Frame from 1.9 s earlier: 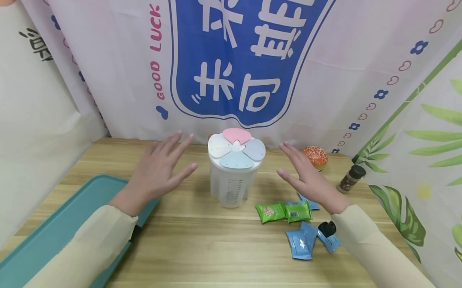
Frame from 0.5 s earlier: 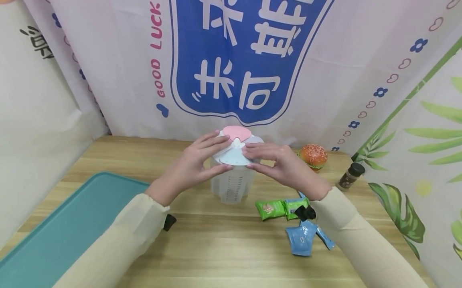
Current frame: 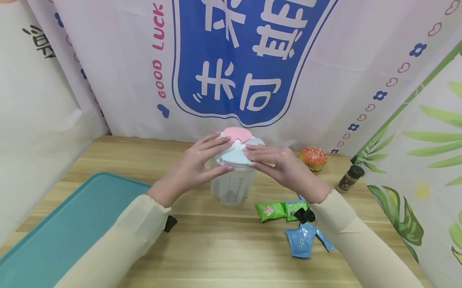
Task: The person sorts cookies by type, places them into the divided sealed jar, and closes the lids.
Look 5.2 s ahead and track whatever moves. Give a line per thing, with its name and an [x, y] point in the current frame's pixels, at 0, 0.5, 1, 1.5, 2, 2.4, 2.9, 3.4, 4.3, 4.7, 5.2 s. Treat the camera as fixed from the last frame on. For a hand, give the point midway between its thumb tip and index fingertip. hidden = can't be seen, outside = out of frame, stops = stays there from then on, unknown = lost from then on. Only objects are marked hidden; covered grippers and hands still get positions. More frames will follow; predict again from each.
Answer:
green cookie packet: [270, 211] [270, 211] [270, 211] [270, 211] [270, 211] [270, 211] [270, 211] [268, 210] [268, 207] [269, 205] [262, 197]
right hand: [242, 161] [243, 152] [244, 143] [244, 139] [245, 139] [255, 141] [261, 189] [258, 206] [258, 205] [259, 205] [254, 192]

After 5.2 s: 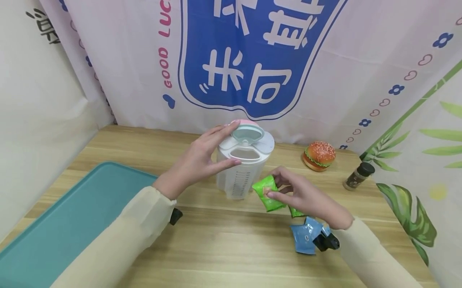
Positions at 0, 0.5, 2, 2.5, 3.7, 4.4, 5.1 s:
green cookie packet: [269, 194] [273, 159] [246, 152] [242, 160] [236, 189] stops
right hand: [260, 188] [269, 152] [246, 155] [245, 161] [245, 161] [255, 157] [287, 191]

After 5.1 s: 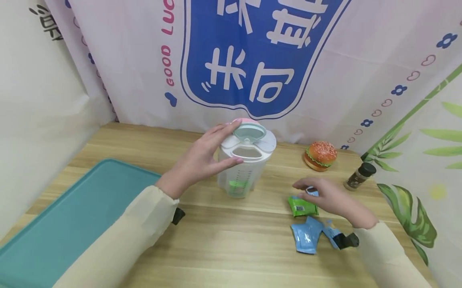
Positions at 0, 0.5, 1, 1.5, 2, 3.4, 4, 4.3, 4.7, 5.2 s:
green cookie packet with barcode: [303, 206] [303, 207] [303, 206] [305, 207] [307, 205] [281, 147] [258, 141] [255, 144] [253, 144] [250, 149]
right hand: [288, 191] [291, 204] [290, 205] [293, 206] [294, 199] [284, 144] [263, 140] [259, 144] [257, 144] [253, 153]

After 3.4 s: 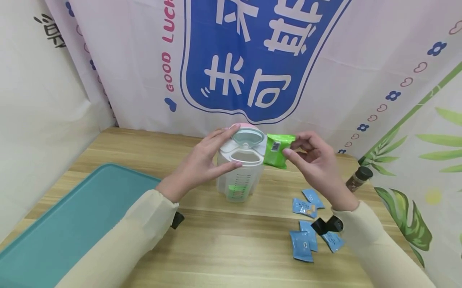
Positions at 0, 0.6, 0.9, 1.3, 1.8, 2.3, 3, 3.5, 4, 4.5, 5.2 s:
green cookie packet with barcode: [279, 150] [256, 145] [253, 147] [251, 147] [249, 153] [243, 158] [239, 183] stops
right hand: [282, 147] [261, 144] [257, 148] [255, 148] [251, 157] [247, 162] [247, 163] [247, 163] [247, 163] [255, 157] [257, 141]

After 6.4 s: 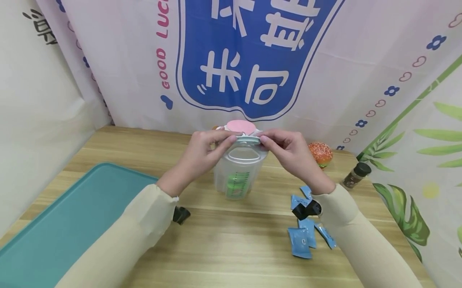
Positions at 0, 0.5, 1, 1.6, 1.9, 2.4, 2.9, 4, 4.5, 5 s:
green cookie packet with barcode: [237, 181] [237, 181] [237, 181] [237, 181] [237, 181] [237, 181] [237, 181] [238, 181] [235, 180] [226, 179]
left hand: [231, 138] [231, 148] [232, 153] [231, 156] [232, 157] [233, 153] [196, 143] unknown
right hand: [251, 140] [251, 148] [252, 155] [250, 158] [250, 159] [250, 156] [274, 134] [252, 149] [256, 150] [259, 166]

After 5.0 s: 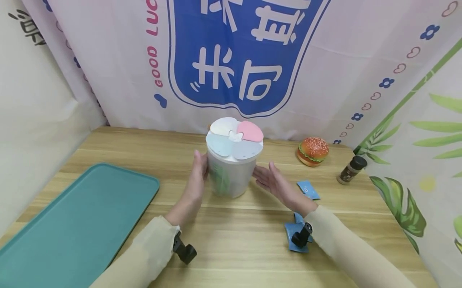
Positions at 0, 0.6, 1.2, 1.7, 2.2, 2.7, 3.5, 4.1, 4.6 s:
left hand: [198, 149] [203, 140] [204, 140] [194, 127] [227, 149] [227, 158] [224, 158] [225, 156] [225, 153]
right hand: [254, 163] [258, 177] [258, 177] [272, 146] [251, 156] [245, 160] [248, 161] [247, 157] [247, 151]

